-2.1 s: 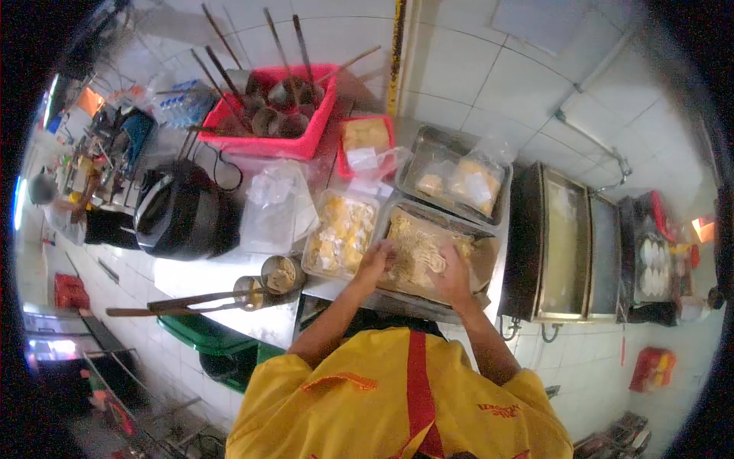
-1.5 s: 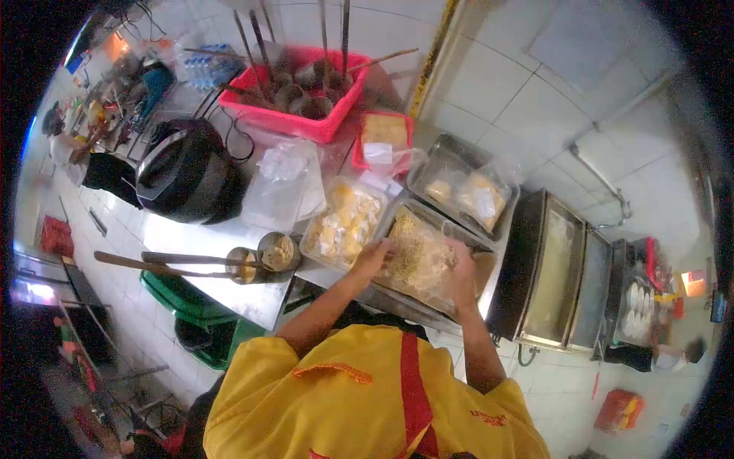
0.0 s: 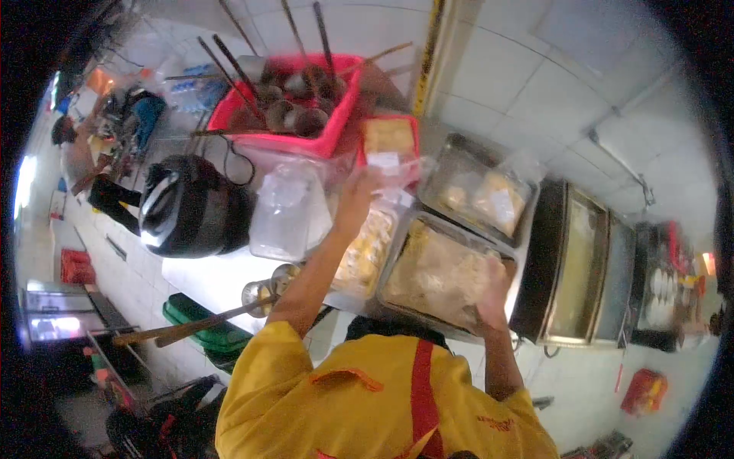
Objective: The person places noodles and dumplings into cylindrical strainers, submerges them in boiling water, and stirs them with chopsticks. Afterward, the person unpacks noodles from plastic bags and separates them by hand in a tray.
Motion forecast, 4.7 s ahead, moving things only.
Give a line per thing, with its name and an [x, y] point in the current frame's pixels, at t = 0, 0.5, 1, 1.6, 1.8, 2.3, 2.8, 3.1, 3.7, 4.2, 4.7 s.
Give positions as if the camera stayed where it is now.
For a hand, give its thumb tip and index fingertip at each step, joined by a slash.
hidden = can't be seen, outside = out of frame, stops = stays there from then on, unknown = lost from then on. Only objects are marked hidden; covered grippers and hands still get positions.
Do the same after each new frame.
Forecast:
cylindrical strainer with dark split handle: [312, 87] [310, 112] [335, 105] [454, 352] [422, 360] [360, 372] [287, 363] [274, 371] [264, 345] [260, 346] [217, 342]
bundle of raw noodles: [486, 287] [522, 315] [552, 290] [431, 295] [416, 317] [363, 384] [284, 371] [268, 376] [255, 349] [252, 353] hidden
yellow dumplings: hidden hidden hidden hidden hidden hidden hidden [337, 259] [330, 256] [291, 335] [210, 343]
left hand: [374, 174]/[382, 174] [314, 48]/[288, 50] [272, 22]/[283, 25] [384, 368]/[404, 352] [410, 386]/[407, 371] [305, 397]/[318, 387] [233, 400]/[264, 394] [240, 399]/[259, 398] [222, 387]/[254, 386] [219, 384]/[247, 384] [186, 378]/[212, 379]
right hand: [487, 262]/[475, 262] [546, 301]/[535, 296] [580, 272]/[570, 266] [419, 298]/[423, 287] [418, 334]/[420, 315] [432, 272]/[412, 271] [350, 281]/[336, 267] [341, 272]/[345, 270] [327, 257]/[328, 256] [314, 336]/[311, 324] [313, 316]/[312, 305]

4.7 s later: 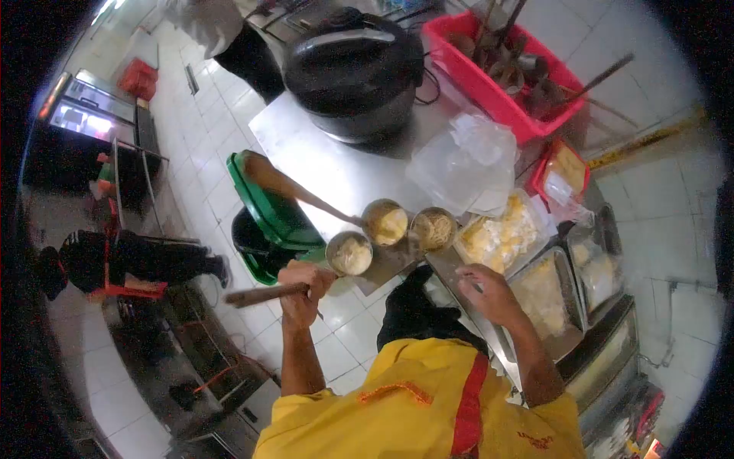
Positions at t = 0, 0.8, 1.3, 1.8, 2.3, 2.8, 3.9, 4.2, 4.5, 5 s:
cylindrical strainer with dark split handle: [350, 254] [345, 224] [357, 225] [363, 214] [359, 217] [364, 222] [310, 218] [309, 217] [313, 216] [317, 216]
cylindrical strainer with light wooden handle: [387, 221] [387, 221] [386, 210] [390, 211] [386, 205] [386, 204] [384, 215] [383, 218] [384, 216] [388, 213]
yellow dumplings: [353, 255] [346, 223] [356, 220] hidden hidden hidden hidden hidden hidden hidden
clump of noodles and dumplings: hidden hidden hidden hidden hidden [435, 221] [401, 221] [391, 221] [396, 207] [401, 199]
left hand: [287, 287]/[307, 296] [333, 206]/[354, 179] [336, 180]/[338, 203] [341, 170]/[343, 196] [342, 168]/[345, 192] [343, 167]/[343, 195] [344, 176]/[342, 203] [335, 176]/[341, 200] [331, 183]/[342, 201] [324, 196]/[353, 189]
right hand: [463, 286]/[462, 273] [440, 265]/[441, 241] [476, 239]/[476, 232] [424, 236]/[427, 233] [426, 234]/[429, 230] [443, 233]/[445, 218] [377, 224]/[379, 219] [382, 216]/[382, 212] [396, 208]/[388, 188] [398, 205]/[394, 180]

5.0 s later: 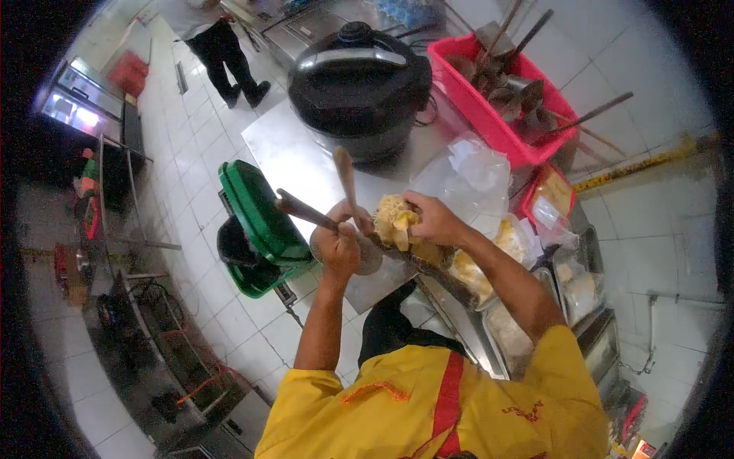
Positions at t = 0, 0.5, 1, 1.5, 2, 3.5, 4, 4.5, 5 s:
cylindrical strainer with dark split handle: [328, 243] [373, 248] [385, 234] [362, 218] stops
cylindrical strainer with light wooden handle: [385, 235] [385, 218] [403, 213] stops
cylindrical strainer with dark wooden handle: [429, 252] [429, 252] [427, 254] [397, 260] [380, 255] [346, 238] stops
yellow dumplings: hidden hidden [405, 236] [381, 224] [381, 224] hidden hidden hidden hidden
left hand: [343, 228]/[364, 218] [349, 194]/[364, 204] [387, 185]/[396, 167] [334, 210]/[342, 199] [332, 229]/[333, 197] [364, 288]/[327, 258] [544, 338]/[540, 322] [551, 339]/[549, 333] [545, 330]/[548, 331]
right hand: [402, 231]/[397, 206] [462, 236]/[461, 217] [438, 287]/[442, 282] [410, 283]/[410, 287] [384, 284]/[387, 283] [553, 326]/[559, 319] [540, 348]/[554, 341] [561, 354]/[560, 346] [564, 347]/[561, 340]

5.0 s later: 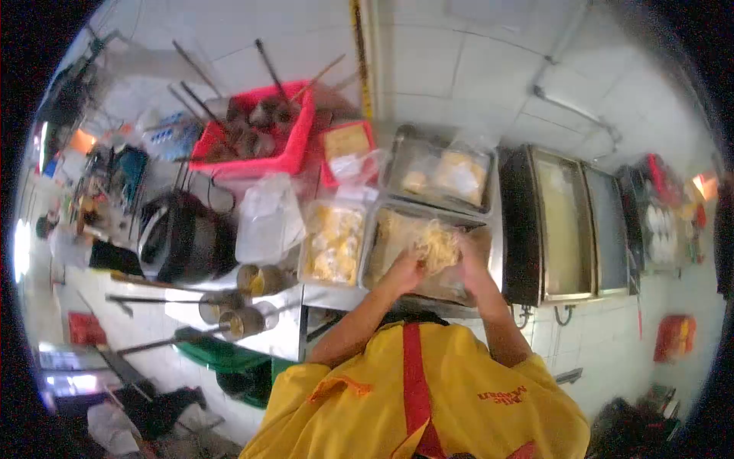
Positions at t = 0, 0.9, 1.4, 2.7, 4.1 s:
bundle of raw noodles: [437, 247] [445, 246] [449, 245] [439, 253] [459, 251]
left hand: [422, 244]/[432, 240] [417, 242]/[433, 243] [421, 245]/[435, 250] [419, 240]/[444, 248] [417, 245]/[421, 245]
right hand: [457, 236]/[451, 234] [491, 235]/[458, 231] [489, 236]/[457, 231] [469, 231]/[453, 228] [485, 250]/[473, 238]

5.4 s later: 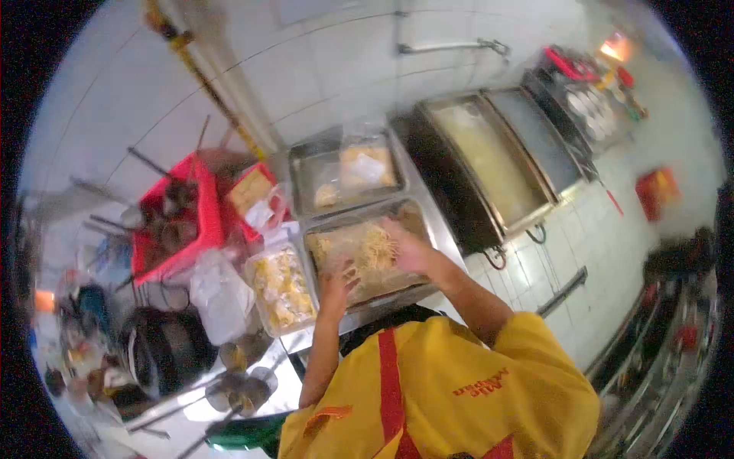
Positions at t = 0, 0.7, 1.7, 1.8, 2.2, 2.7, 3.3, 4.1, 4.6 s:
cylindrical strainer with brown wooden handle: [186, 192] [186, 192] [186, 192] [186, 192] [186, 192] [186, 192] [186, 192] [160, 226] [282, 311]
bundle of raw noodles: [377, 248] [361, 251] [341, 235] [337, 222] [303, 173] [364, 253] [379, 246] [400, 193] [262, 251]
left hand: [340, 260]/[347, 256] [334, 260]/[343, 256] [360, 263]/[345, 250] [360, 264]/[345, 251] [361, 274]/[351, 263] [314, 292]/[310, 283] [191, 190]/[183, 190] [80, 184]/[91, 174] [134, 352]/[172, 325]
right hand: [384, 215]/[368, 226] [365, 237]/[364, 234] [304, 214]/[322, 208] [297, 196]/[314, 190] [269, 83]/[299, 89] [372, 257]/[365, 234] [372, 252]/[369, 236] [416, 169]/[395, 168] [265, 218]/[240, 224]

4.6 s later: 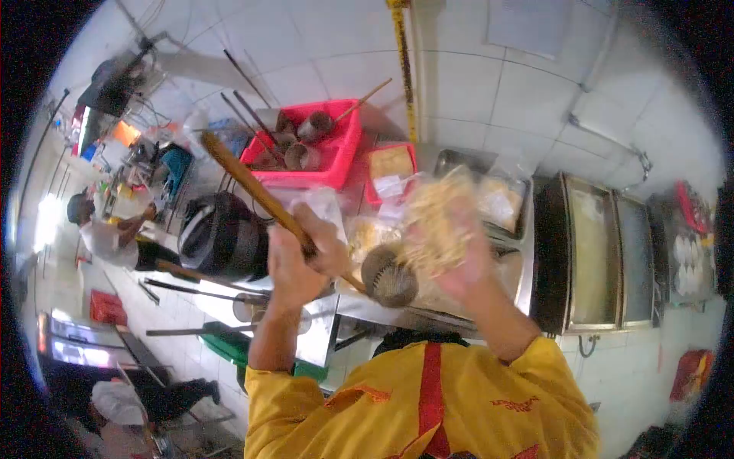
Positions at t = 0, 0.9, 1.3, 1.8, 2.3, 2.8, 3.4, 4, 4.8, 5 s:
cylindrical strainer with brown wooden handle: [389, 277] [305, 341] [309, 340] [325, 313] stops
bundle of raw noodles: [437, 223] [282, 344] [281, 343] [299, 318] hidden hidden hidden hidden [298, 318] [299, 321]
yellow dumplings: hidden [368, 275] [360, 275] [304, 280] [326, 308] [324, 312] [319, 309] [321, 309] [315, 308] [296, 316]
left hand: [258, 226]/[311, 228] [225, 357]/[258, 352] [243, 349]/[272, 346] [267, 326]/[293, 332] [256, 330]/[284, 339] [260, 324]/[281, 337] [258, 325]/[282, 339] [257, 328]/[281, 336] [250, 328]/[283, 328] [244, 330]/[278, 332]
right hand: [458, 200]/[430, 190] [373, 283]/[369, 266] [360, 283]/[363, 280] [314, 277]/[317, 273] [316, 307]/[311, 302] [338, 322]/[338, 318] [325, 314]/[324, 310] [323, 328]/[325, 322] [318, 309]/[321, 298] [353, 303]/[349, 288]

